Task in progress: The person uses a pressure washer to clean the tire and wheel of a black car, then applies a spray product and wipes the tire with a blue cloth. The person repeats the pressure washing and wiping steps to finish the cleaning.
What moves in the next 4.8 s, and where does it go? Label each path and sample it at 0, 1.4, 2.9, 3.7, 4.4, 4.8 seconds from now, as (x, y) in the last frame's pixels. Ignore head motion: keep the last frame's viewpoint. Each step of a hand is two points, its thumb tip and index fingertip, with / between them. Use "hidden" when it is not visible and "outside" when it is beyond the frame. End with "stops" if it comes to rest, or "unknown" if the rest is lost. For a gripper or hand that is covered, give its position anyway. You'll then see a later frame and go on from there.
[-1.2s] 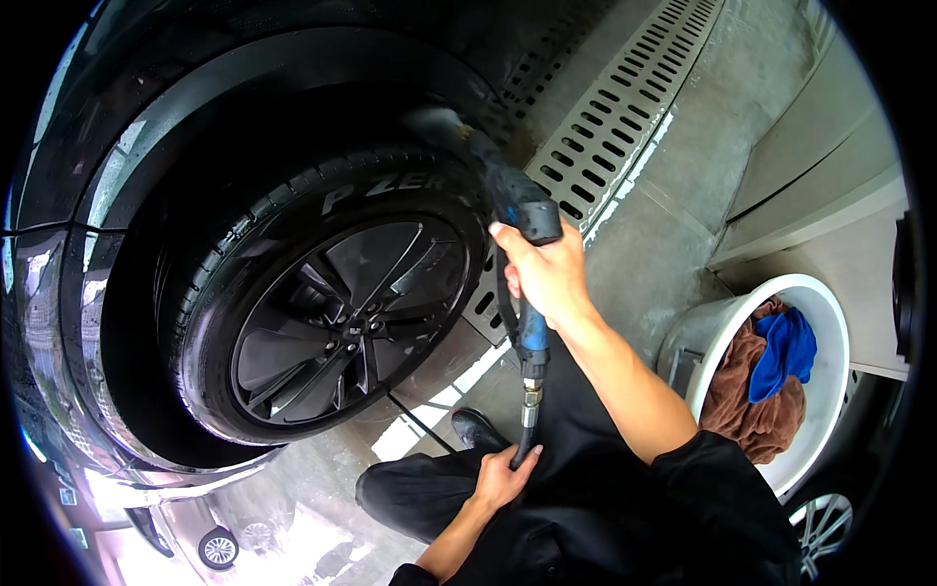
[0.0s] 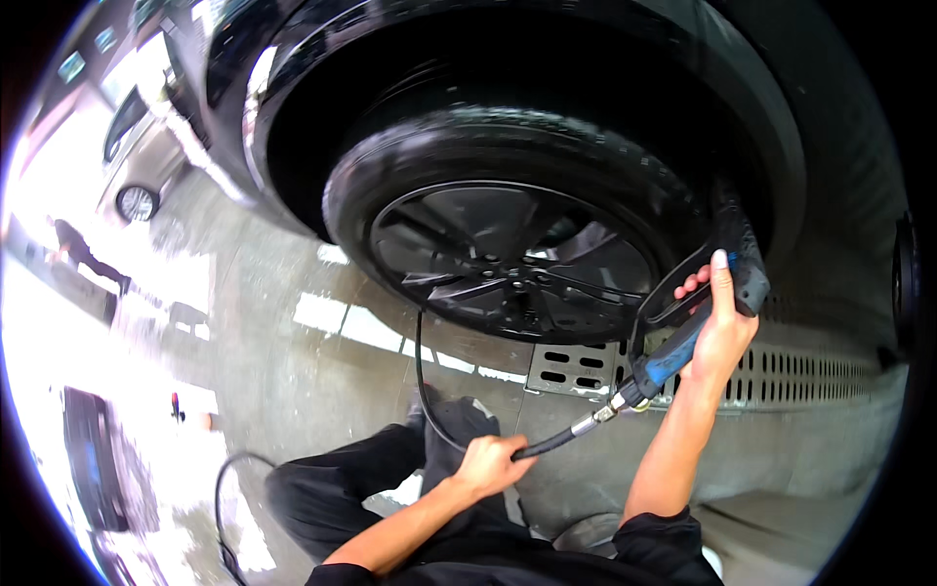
black and blue pressure washer gun: (728, 286) (327, 184) (285, 268) (269, 343) (308, 350) (502, 449)
black pressure washer hose: (447, 437) (401, 423) (395, 430) (222, 445) (411, 423) (394, 425)
left hand: (532, 460)/(520, 455) (462, 456)/(484, 459) (452, 490)/(477, 473) (443, 529)/(463, 519) (457, 509)/(461, 503) (447, 498)/(428, 499)
right hand: (715, 252)/(708, 259) (316, 196)/(327, 145) (277, 292)/(291, 248) (274, 370)/(274, 305) (301, 377)/(318, 316) (462, 431)/(535, 422)

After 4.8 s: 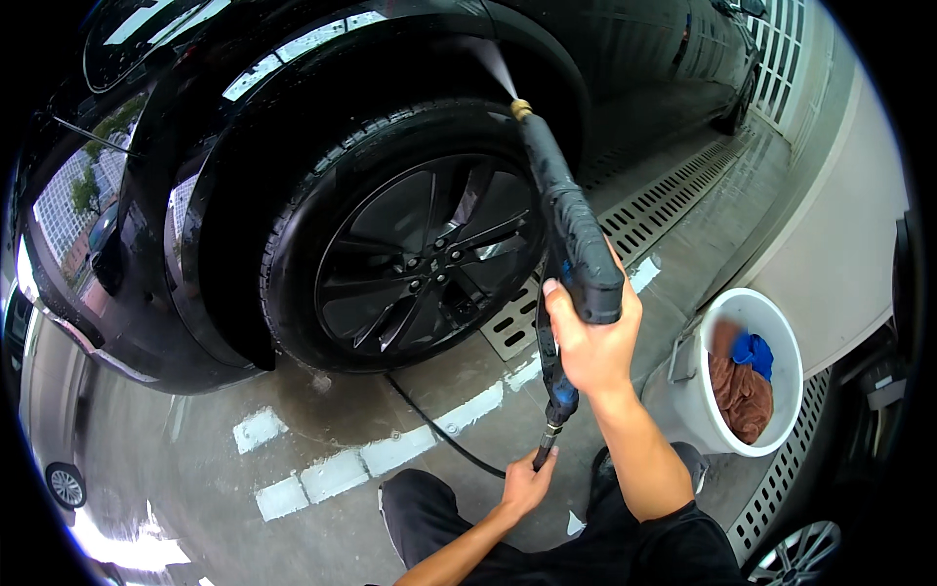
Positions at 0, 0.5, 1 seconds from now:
black and blue pressure washer gun: (583, 264) (611, 286) (378, 447)
black pressure washer hose: (457, 447) (398, 410) (278, 444)
left hand: (555, 449)/(543, 470) (460, 409)/(448, 422) (279, 484)/(267, 502)
right hand: (551, 284)/(580, 230) (615, 252)/(604, 262) (496, 418)/(495, 402)

